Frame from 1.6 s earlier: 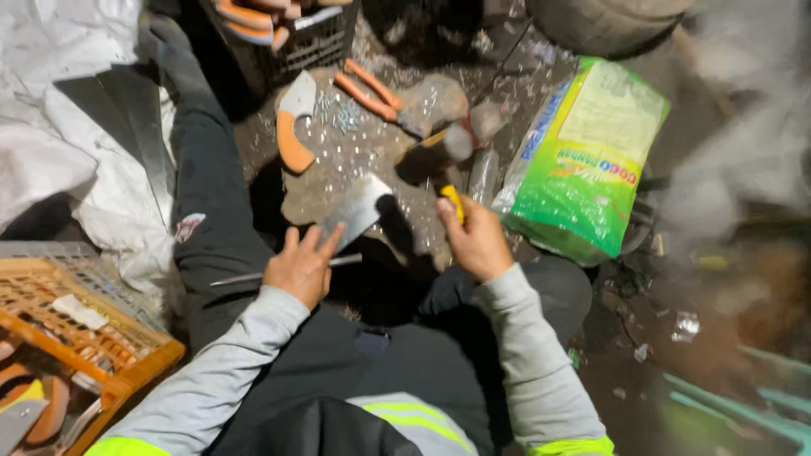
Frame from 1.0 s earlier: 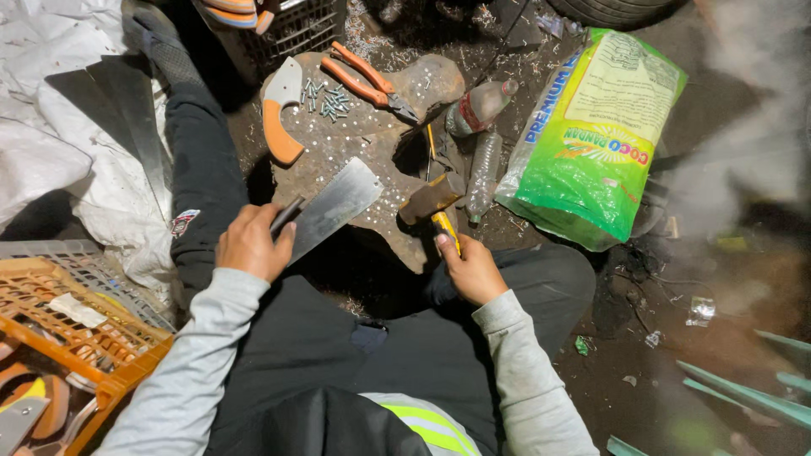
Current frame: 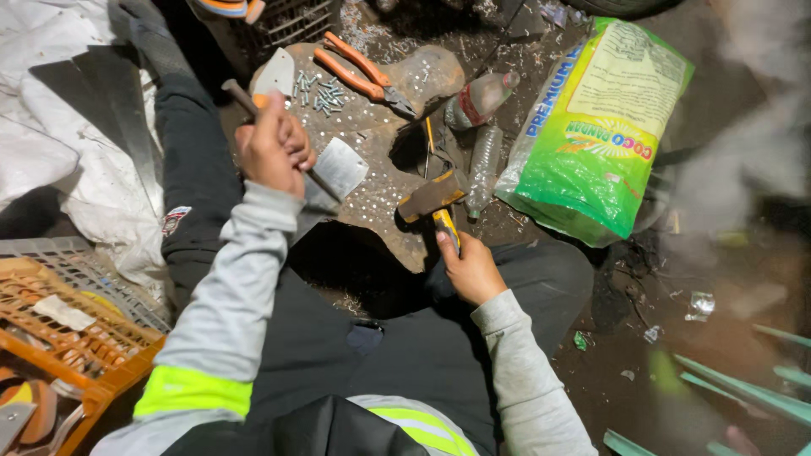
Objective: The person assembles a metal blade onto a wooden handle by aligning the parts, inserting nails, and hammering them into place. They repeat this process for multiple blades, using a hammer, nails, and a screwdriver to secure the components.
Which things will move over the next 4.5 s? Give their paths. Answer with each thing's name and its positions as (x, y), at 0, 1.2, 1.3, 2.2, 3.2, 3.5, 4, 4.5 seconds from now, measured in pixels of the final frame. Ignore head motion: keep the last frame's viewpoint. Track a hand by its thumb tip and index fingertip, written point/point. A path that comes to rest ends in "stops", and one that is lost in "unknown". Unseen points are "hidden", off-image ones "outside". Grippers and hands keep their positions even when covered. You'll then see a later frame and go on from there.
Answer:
yellow-handled hammer: (440, 212) (442, 212) (442, 213) (444, 213) outside (447, 114) (498, 258) (463, 216)
metal punch rod: (283, 142) (276, 138) (277, 139) (299, 137) (365, 155) (335, 123) (316, 140) (355, 166)
left hand: (269, 96)/(276, 143) (252, 87)/(267, 145) (256, 88)/(270, 145) (296, 100)/(304, 150) (380, 135)/(380, 150) (361, 115)/(360, 136) (334, 110)/(336, 150) (376, 137)/(362, 166)
right hand: (442, 235)/(449, 247) (442, 234)/(451, 248) (443, 234)/(451, 248) (445, 236)/(453, 249) (516, 194)/(525, 165) (457, 191)/(467, 185) (497, 300)/(506, 322) (467, 268)/(475, 272)

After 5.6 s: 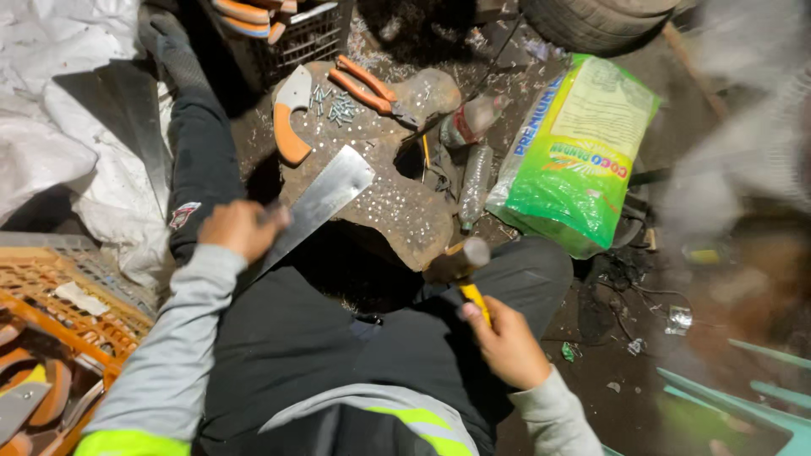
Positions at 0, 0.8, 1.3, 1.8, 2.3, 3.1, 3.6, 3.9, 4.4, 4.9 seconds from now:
yellow-handled hammer: (466, 279) (384, 168) (375, 169) (404, 173) (379, 211) stops
steel saw blade: (304, 215) (327, 207) (323, 211) (278, 219) (354, 217) (673, 85) (382, 181) (365, 226) (381, 234) (391, 250)
metal punch rod: (264, 218) (237, 220) (249, 223) (247, 228) (357, 175) (329, 171) stops
orange and gray saw handle: (286, 114) (286, 114) (286, 114) (286, 114) (286, 114) (255, 106) (262, 198) (258, 210) (272, 209) (273, 225)
left hand: (285, 205)/(269, 206) (309, 244)/(333, 213) (305, 247)/(335, 208) (252, 256)/(245, 243) (320, 239)/(315, 235) (258, 120)/(244, 96) (272, 179)/(293, 150) (274, 187)/(300, 158) (288, 192)/(302, 155) (301, 224)/(309, 175)
right hand: (467, 306)/(474, 319) (395, 196)/(405, 185) (381, 193)/(396, 190) (409, 200)/(427, 197) (380, 213)/(378, 207) (644, 141)/(612, 151) (395, 179)/(434, 183) (370, 221)/(412, 220) (375, 228)/(412, 224) (385, 228)/(426, 230)

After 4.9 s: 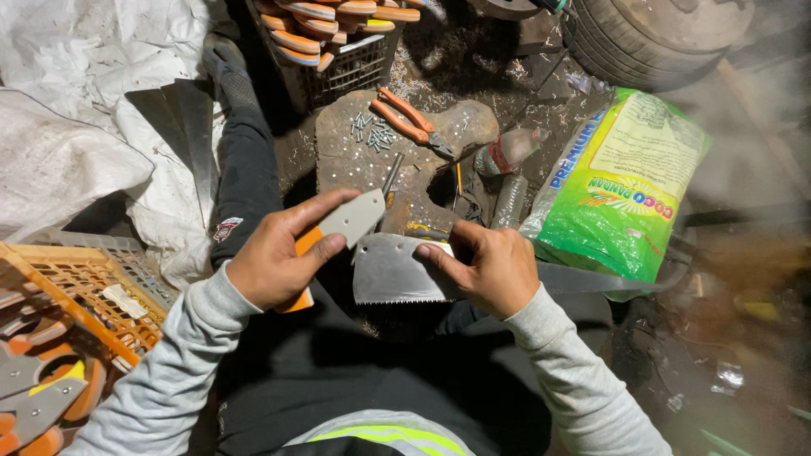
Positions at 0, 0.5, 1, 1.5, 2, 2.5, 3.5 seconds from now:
steel saw blade: (437, 274) (446, 281) (460, 296) (459, 297) (457, 298) (455, 295) (413, 224)
orange and gray saw handle: (323, 241) (355, 279) (373, 302) (370, 306) (366, 305) (363, 303) (239, 262)
left hand: (343, 240)/(355, 193) (367, 290)/(396, 247) (377, 309)/(415, 260) (378, 314)/(417, 262) (374, 313)/(414, 262) (377, 313)/(407, 259) (270, 265)/(260, 252)
right hand: (423, 248)/(462, 253) (417, 283)/(451, 262) (436, 286)/(480, 271) (436, 290)/(492, 284) (434, 289)/(488, 280) (431, 290)/(480, 276) (411, 215)/(420, 199)

